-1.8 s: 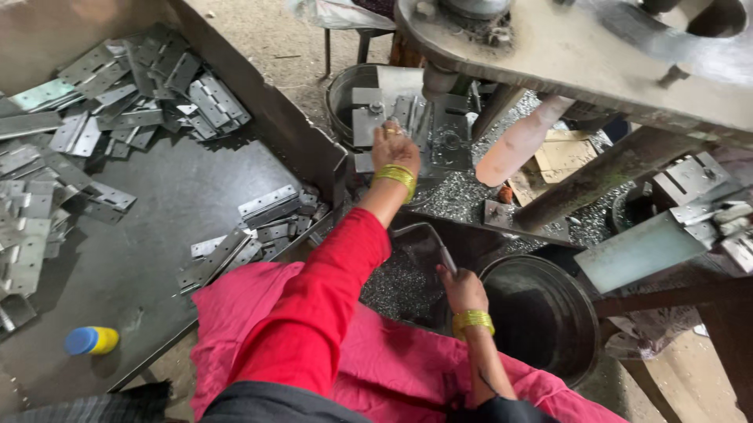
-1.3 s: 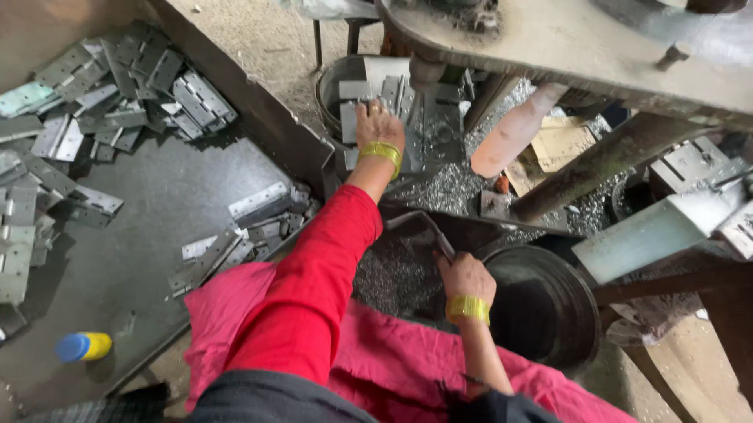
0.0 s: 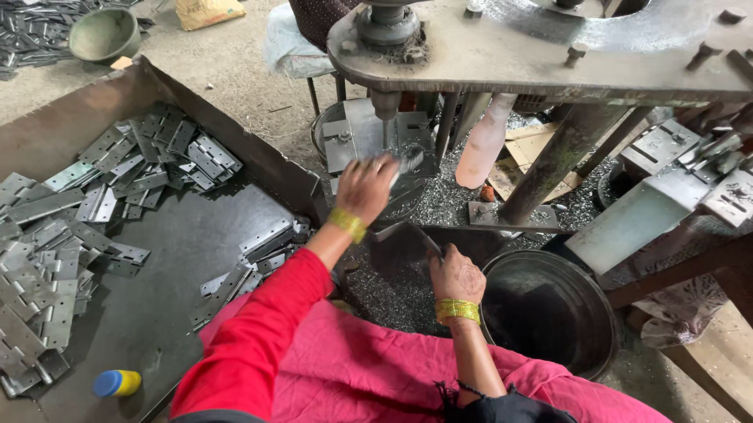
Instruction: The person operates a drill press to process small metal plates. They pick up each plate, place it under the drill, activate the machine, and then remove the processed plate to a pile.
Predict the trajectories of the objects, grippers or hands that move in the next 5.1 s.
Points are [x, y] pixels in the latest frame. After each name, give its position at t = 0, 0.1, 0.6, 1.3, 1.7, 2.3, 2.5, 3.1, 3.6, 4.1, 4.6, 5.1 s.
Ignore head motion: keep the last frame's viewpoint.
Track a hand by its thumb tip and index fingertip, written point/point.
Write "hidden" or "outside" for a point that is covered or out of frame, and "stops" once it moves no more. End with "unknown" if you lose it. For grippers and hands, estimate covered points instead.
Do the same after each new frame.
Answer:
bent metal lever handle: [431, 246] [431, 245] [431, 244] [440, 258] [441, 239] [440, 260] [441, 247] [452, 245] [453, 236] [444, 242] [434, 244] [440, 254]
steel hinge: [400, 166] [404, 143] [380, 176] [382, 165] [376, 154] [379, 138] [378, 139] [362, 135] [358, 124] stops
steel hinge: [227, 291] [227, 291] [227, 291] [227, 291] [227, 291] [227, 291] [227, 291] [227, 291] [244, 280] [296, 231] [378, 172] [378, 162]
left hand: [387, 179]/[397, 161] [398, 166]/[404, 152] [388, 194]/[378, 182] [390, 190]/[386, 181] [387, 175]/[383, 169] [386, 158]/[382, 157] [379, 153]/[378, 153] [383, 168]/[382, 164] [248, 290]/[237, 268] [296, 240]/[294, 223] [389, 194]/[382, 178] [398, 188]/[383, 168]
right hand: [432, 251]/[446, 258] [432, 251]/[446, 257] [434, 252]/[447, 260] [436, 260]/[454, 272] [439, 253]/[459, 264] [435, 263]/[453, 277] [439, 255]/[461, 269] [452, 257]/[474, 265] [463, 243]/[480, 246] [453, 249]/[468, 247] [441, 251]/[458, 244] [437, 263]/[456, 272]

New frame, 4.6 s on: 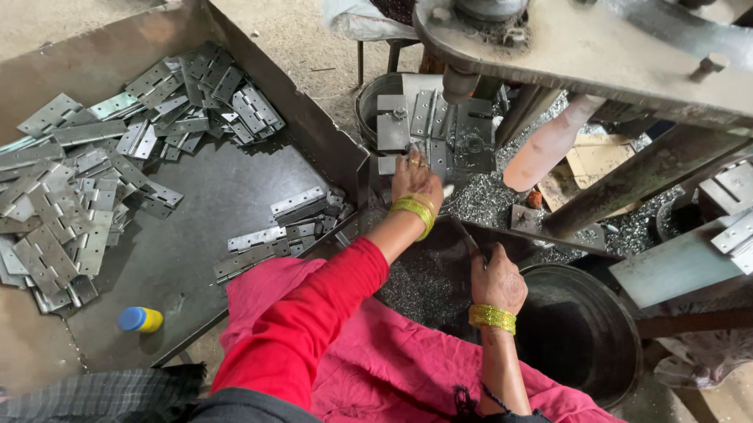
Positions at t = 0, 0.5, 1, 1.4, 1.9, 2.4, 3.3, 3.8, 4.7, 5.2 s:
steel hinge: [428, 157] [431, 147] [430, 148] [431, 144] [429, 131] [429, 121] [435, 110] [453, 163] [431, 141] [434, 152]
left hand: [431, 182]/[426, 163] [441, 177]/[429, 153] [438, 179]/[429, 161] [440, 173]/[432, 155] [435, 166]/[429, 144] [433, 146]/[424, 126] [433, 130]/[427, 115] [444, 169]/[448, 161] [443, 133]/[433, 137] [438, 171]/[431, 163]
right hand: [475, 251]/[494, 247] [467, 262]/[485, 275] [470, 260]/[489, 276] [467, 262]/[482, 278] [468, 262]/[485, 277] [471, 257]/[490, 273] [471, 261]/[489, 275] [469, 248]/[487, 244] stops

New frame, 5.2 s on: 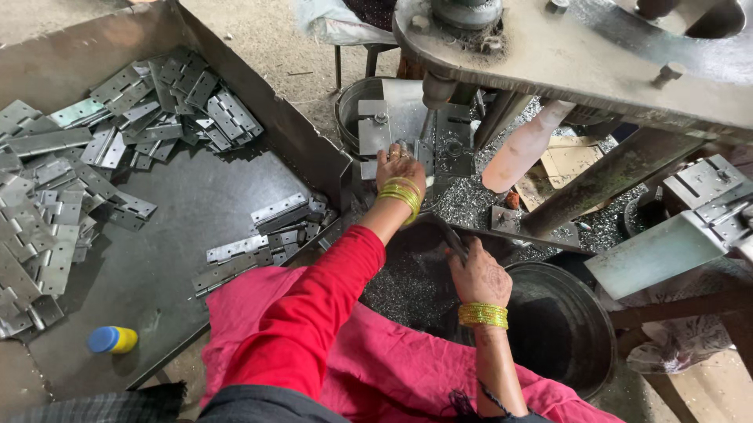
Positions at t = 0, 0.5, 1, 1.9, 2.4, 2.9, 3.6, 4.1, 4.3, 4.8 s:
steel hinge: [414, 156] [413, 152] [412, 145] [409, 130] [414, 121] [408, 118] [405, 110] stops
steel hinge: [237, 249] [237, 249] [237, 249] [237, 249] [237, 249] [237, 249] [251, 243] [247, 245] [244, 252] [253, 225]
left hand: [419, 174]/[411, 166] [417, 184]/[412, 177] [415, 172]/[412, 173] [409, 154]/[405, 150] [411, 148]/[407, 137] [409, 154]/[408, 138] [255, 226]/[250, 224] [241, 252]/[235, 227] [236, 261]/[221, 240] [234, 219]/[235, 208]
right hand: [449, 251]/[470, 245] [456, 256]/[475, 265] [458, 253]/[477, 265] [456, 250]/[475, 264] [458, 251]/[479, 267] [458, 264]/[477, 271] [481, 253]/[499, 244] [467, 256]/[488, 244] [460, 254]/[478, 250] [455, 254]/[471, 251]

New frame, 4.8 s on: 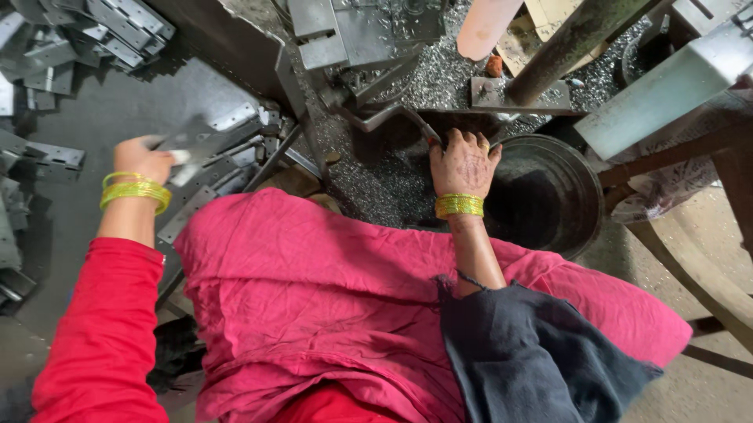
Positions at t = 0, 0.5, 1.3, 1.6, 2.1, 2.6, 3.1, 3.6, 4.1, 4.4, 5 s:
bent metal lever handle: [426, 130] [430, 132] [434, 144] [435, 115] [437, 120] [437, 121] [433, 130] [435, 149] [425, 127] stops
steel hinge: [202, 153] [356, 40] [365, 26] [367, 23] [369, 21] [362, 7] outside outside [363, 21] [387, 23] [368, 41]
left hand: [181, 150]/[178, 136] [380, 70]/[380, 54] [375, 66]/[368, 48] [378, 69]/[374, 52] [383, 62]/[368, 36] [374, 36]/[365, 34] [373, 34]/[365, 29] [364, 15]/[353, 3] [379, 69]/[357, 36] [377, 45]/[377, 25] [380, 73]/[359, 49]
right hand: [434, 143]/[451, 136] [435, 142]/[451, 144] [429, 148]/[451, 155] [435, 131]/[460, 142] [436, 136]/[460, 147] [435, 137]/[459, 151] [431, 143]/[455, 156] [432, 152]/[452, 166] [428, 132]/[449, 129] [426, 134]/[444, 130] [417, 135]/[442, 134]

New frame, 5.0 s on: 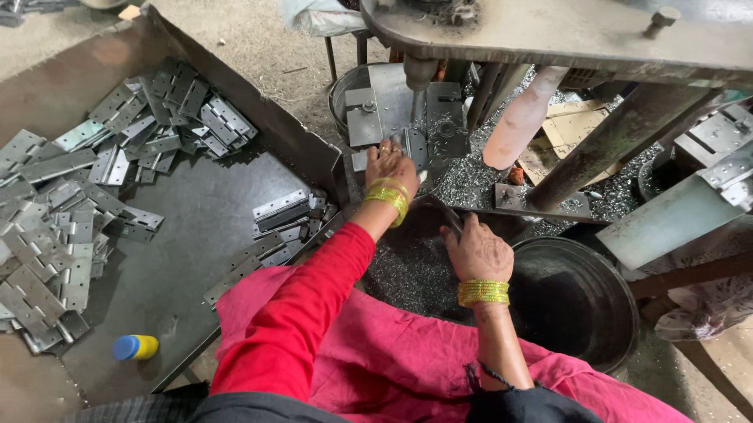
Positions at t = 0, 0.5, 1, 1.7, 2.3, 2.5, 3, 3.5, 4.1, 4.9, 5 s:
bent metal lever handle: [452, 219] [460, 240] [459, 228] [460, 241] [460, 244] [465, 236] [472, 220] [477, 229] [461, 230] [456, 218] [457, 228]
steel hinge: [407, 149] [408, 137] [403, 127] [399, 113] [400, 98] [395, 100] [391, 92] stops
steel hinge: [233, 278] [233, 278] [233, 278] [233, 278] [233, 278] [233, 278] [255, 255] [253, 246] [318, 206] [405, 141] [400, 137]
left hand: [415, 175]/[399, 154] [407, 170]/[406, 151] [415, 159]/[407, 155] [408, 142]/[403, 136] [405, 122]/[401, 109] [402, 131]/[400, 110] [259, 260]/[253, 238] [248, 231]/[244, 224] [304, 213]/[297, 200] [412, 173]/[402, 149] [416, 166]/[405, 145]
right hand: [444, 229]/[467, 229] [456, 248]/[474, 254] [457, 236]/[479, 249] [454, 242]/[476, 255] [453, 250]/[468, 266] [464, 249]/[481, 259] [476, 232]/[498, 228] [474, 243]/[495, 233] [461, 241]/[480, 237] [453, 231]/[476, 237] [454, 239]/[474, 247]

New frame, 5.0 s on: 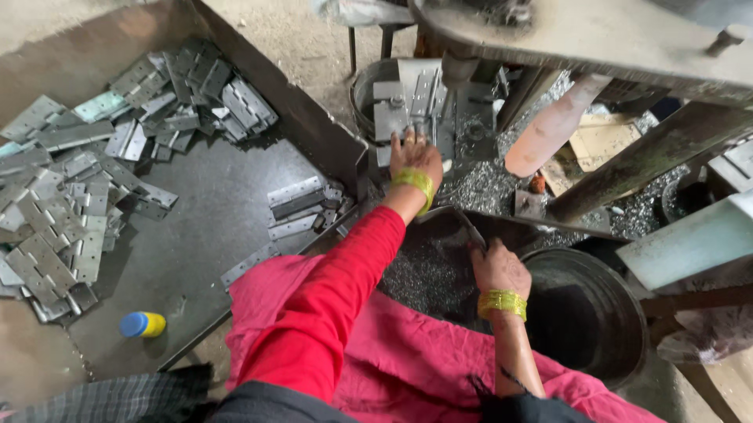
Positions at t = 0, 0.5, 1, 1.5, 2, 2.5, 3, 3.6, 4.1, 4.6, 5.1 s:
steel hinge: [426, 136] [430, 136] [428, 117] [427, 111] [430, 109] [430, 98] [434, 99] [427, 106] [457, 116] [430, 148] [431, 138]
left hand: [436, 166]/[426, 144] [436, 164]/[425, 143] [435, 151]/[422, 138] [432, 132]/[421, 115] [429, 143]/[421, 124] [432, 125]/[421, 105] [430, 127]/[421, 105] [424, 141]/[421, 123] [448, 130]/[444, 126] [431, 173]/[419, 152] [443, 165]/[428, 144]
right hand: [469, 243]/[488, 253] [474, 245]/[489, 257] [472, 244]/[492, 261] [470, 247]/[489, 263] [469, 250]/[486, 264] [470, 248]/[491, 263] [474, 241]/[492, 253] [472, 231]/[492, 237] [468, 230]/[483, 232] [462, 233]/[484, 231] [473, 243]/[492, 253]

